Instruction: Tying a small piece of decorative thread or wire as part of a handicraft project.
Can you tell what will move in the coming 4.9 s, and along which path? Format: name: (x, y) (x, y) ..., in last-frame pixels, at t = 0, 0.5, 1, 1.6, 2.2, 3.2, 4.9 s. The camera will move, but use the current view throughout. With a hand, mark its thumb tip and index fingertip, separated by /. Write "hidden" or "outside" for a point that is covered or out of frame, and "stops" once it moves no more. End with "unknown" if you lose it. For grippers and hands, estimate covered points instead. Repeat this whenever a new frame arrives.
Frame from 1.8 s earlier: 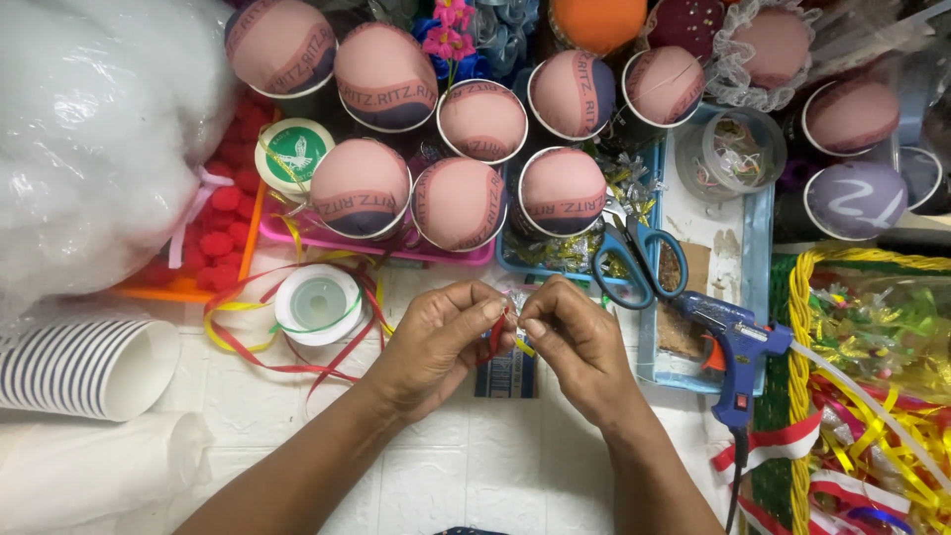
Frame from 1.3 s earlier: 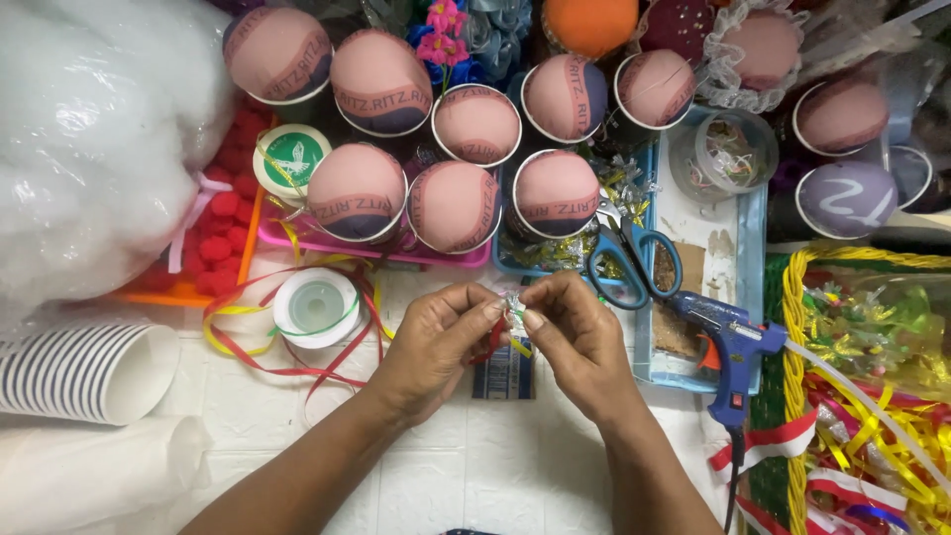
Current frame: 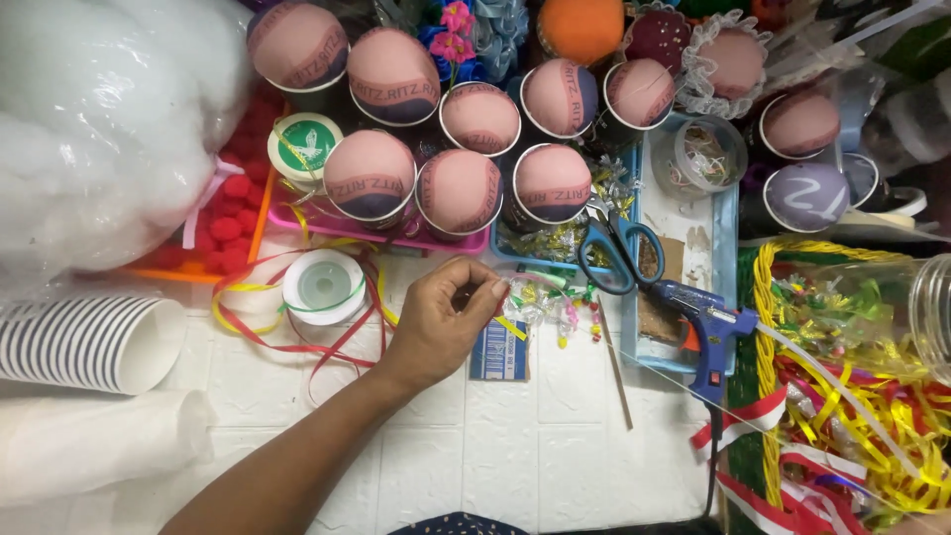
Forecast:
thin red ribbon: (496, 297) (483, 299) (489, 297) (500, 314) (504, 317) stops
needle with white thread: hidden hidden (659, 369) (519, 299) (518, 299) (517, 299) (561, 301)
left hand: (495, 284)/(502, 290) (484, 270)/(492, 280) (490, 276)/(499, 286) (502, 290)/(505, 303) (507, 295)/(508, 306) (508, 299)/(518, 308) (505, 300)/(511, 308)

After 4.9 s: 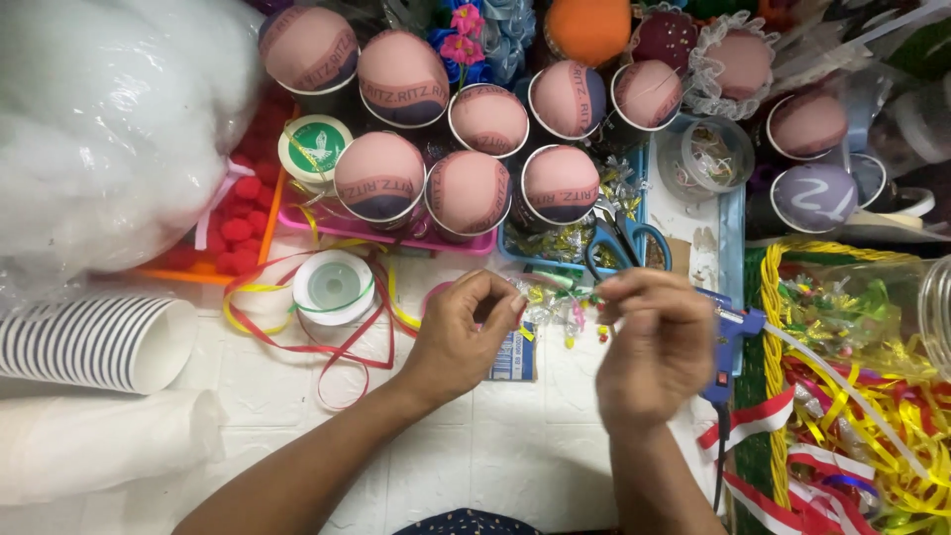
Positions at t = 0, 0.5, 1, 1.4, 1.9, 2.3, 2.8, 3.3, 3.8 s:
thin red ribbon: (519, 312) (502, 302) (497, 296) (530, 326) (528, 317) stops
needle with white thread: (572, 299) (626, 335) (667, 364) (574, 324) (531, 306) (536, 304) (534, 306) stops
left hand: (514, 298)/(519, 306) (497, 282)/(505, 288) (491, 274)/(497, 285) (528, 313)/(524, 326) (521, 301)/(528, 308) (520, 300)/(530, 312) (523, 310)/(531, 312) stops

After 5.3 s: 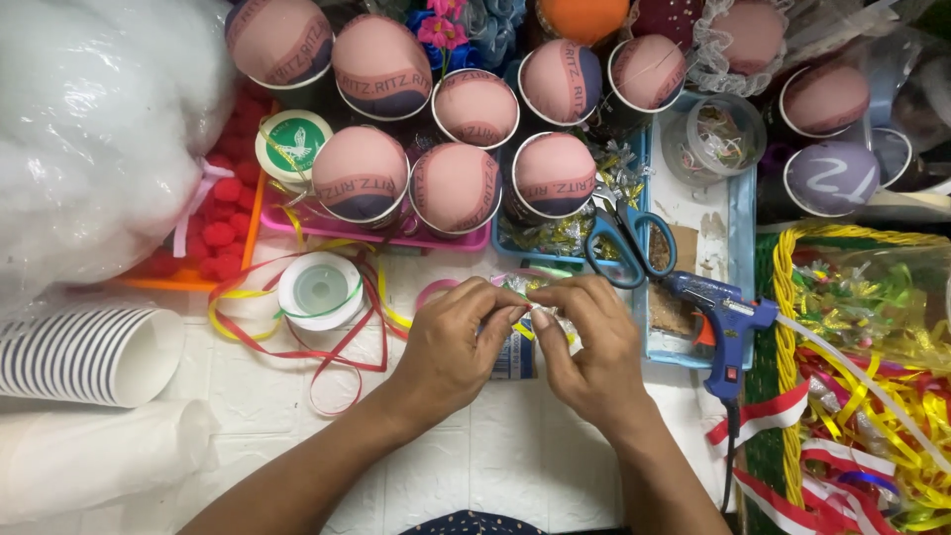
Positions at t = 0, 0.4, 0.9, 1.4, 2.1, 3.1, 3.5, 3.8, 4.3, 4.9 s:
right hand: (537, 307)/(524, 295) (538, 306)/(530, 311) (536, 307)/(525, 317) (532, 312)/(517, 301) (531, 305)/(521, 300) (534, 307)/(521, 307) (540, 307)/(520, 289) (537, 306)/(524, 294) (545, 304)/(534, 309) (543, 303)/(534, 310)

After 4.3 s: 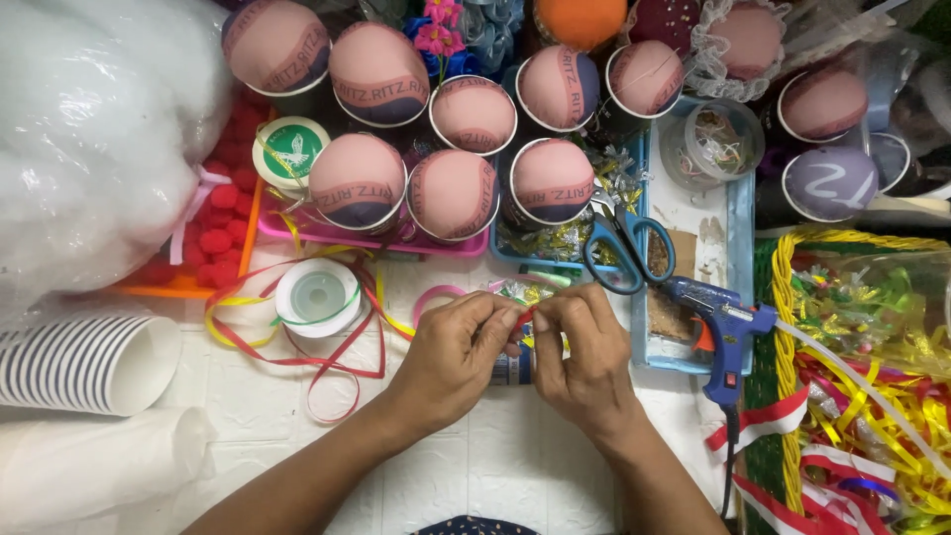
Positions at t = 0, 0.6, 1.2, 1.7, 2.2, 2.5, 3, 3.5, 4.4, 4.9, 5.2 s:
thin red ribbon: (525, 317) (524, 316) (513, 306) (506, 311) (510, 318) (512, 320) (513, 320) (515, 324) (260, 301) (375, 376) (375, 376)
needle with white thread: hidden hidden (517, 300) (519, 299) (526, 305) (534, 307) (542, 339) (529, 333) (505, 292) (584, 305) (608, 317)
left hand: (513, 307)/(530, 326) (512, 318)/(528, 312) (508, 303)/(513, 305) (509, 299)/(510, 312) (509, 302)/(521, 309) (513, 305)/(522, 309) (509, 301)/(521, 310) (512, 310)/(525, 321) (173, 232)/(180, 235) (386, 300)/(397, 298) (552, 326)/(563, 334)
right hand: (543, 308)/(532, 313) (540, 308)/(532, 314) (529, 317)/(515, 302) (544, 322)/(532, 293) (558, 319)/(538, 302) (567, 322)/(548, 305) (599, 299)/(584, 280) (558, 359)/(554, 311) (782, 358)/(771, 365) (842, 389)/(773, 336) (620, 524)/(588, 400)

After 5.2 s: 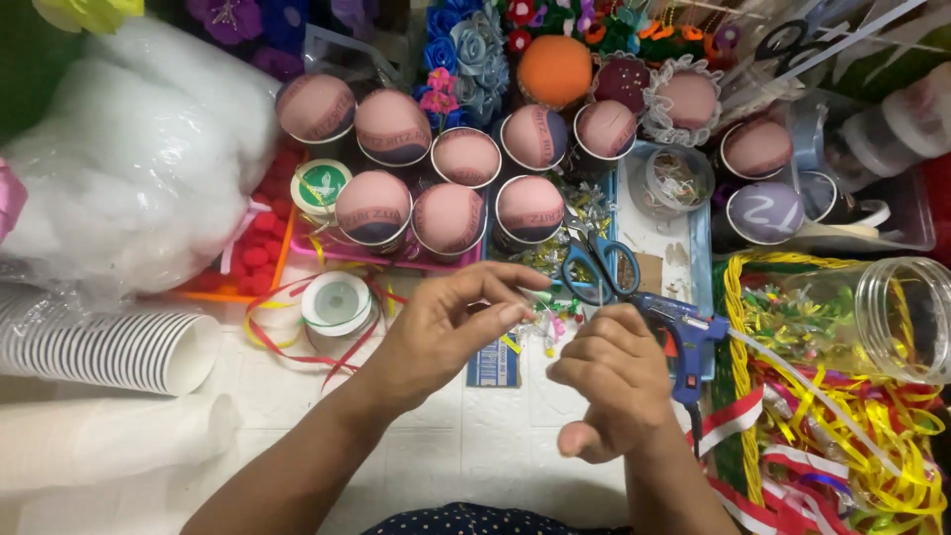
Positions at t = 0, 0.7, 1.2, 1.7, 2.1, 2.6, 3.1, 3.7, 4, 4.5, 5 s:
thin red ribbon: (330, 364) (526, 277) (486, 278) (498, 263) (503, 255) (495, 249) (490, 241) (498, 240) (500, 246) (498, 245) (490, 249)
needle with white thread: (562, 303) (558, 269) (524, 238) (519, 250) (510, 239) (505, 229) (497, 234) hidden hidden hidden (505, 250)
left hand: (520, 311)/(529, 318) (531, 265)/(541, 273) (494, 233)/(513, 233) (494, 243)/(508, 247) (500, 243)/(515, 244) (494, 235)/(506, 228) (483, 228)/(499, 227) (497, 238)/(508, 229) (503, 245)/(511, 228) (496, 244)/(505, 232) (482, 240)/(496, 243)
right hand: (564, 449)/(552, 375) (607, 285)/(583, 273) (544, 242)/(536, 250) (549, 253)/(528, 252) (537, 251)/(512, 237) (524, 254)/(501, 234) (527, 257)/(507, 222) (532, 267)/(509, 242) (536, 273)/(512, 248) (535, 275)/(508, 249) (548, 262)/(521, 243)

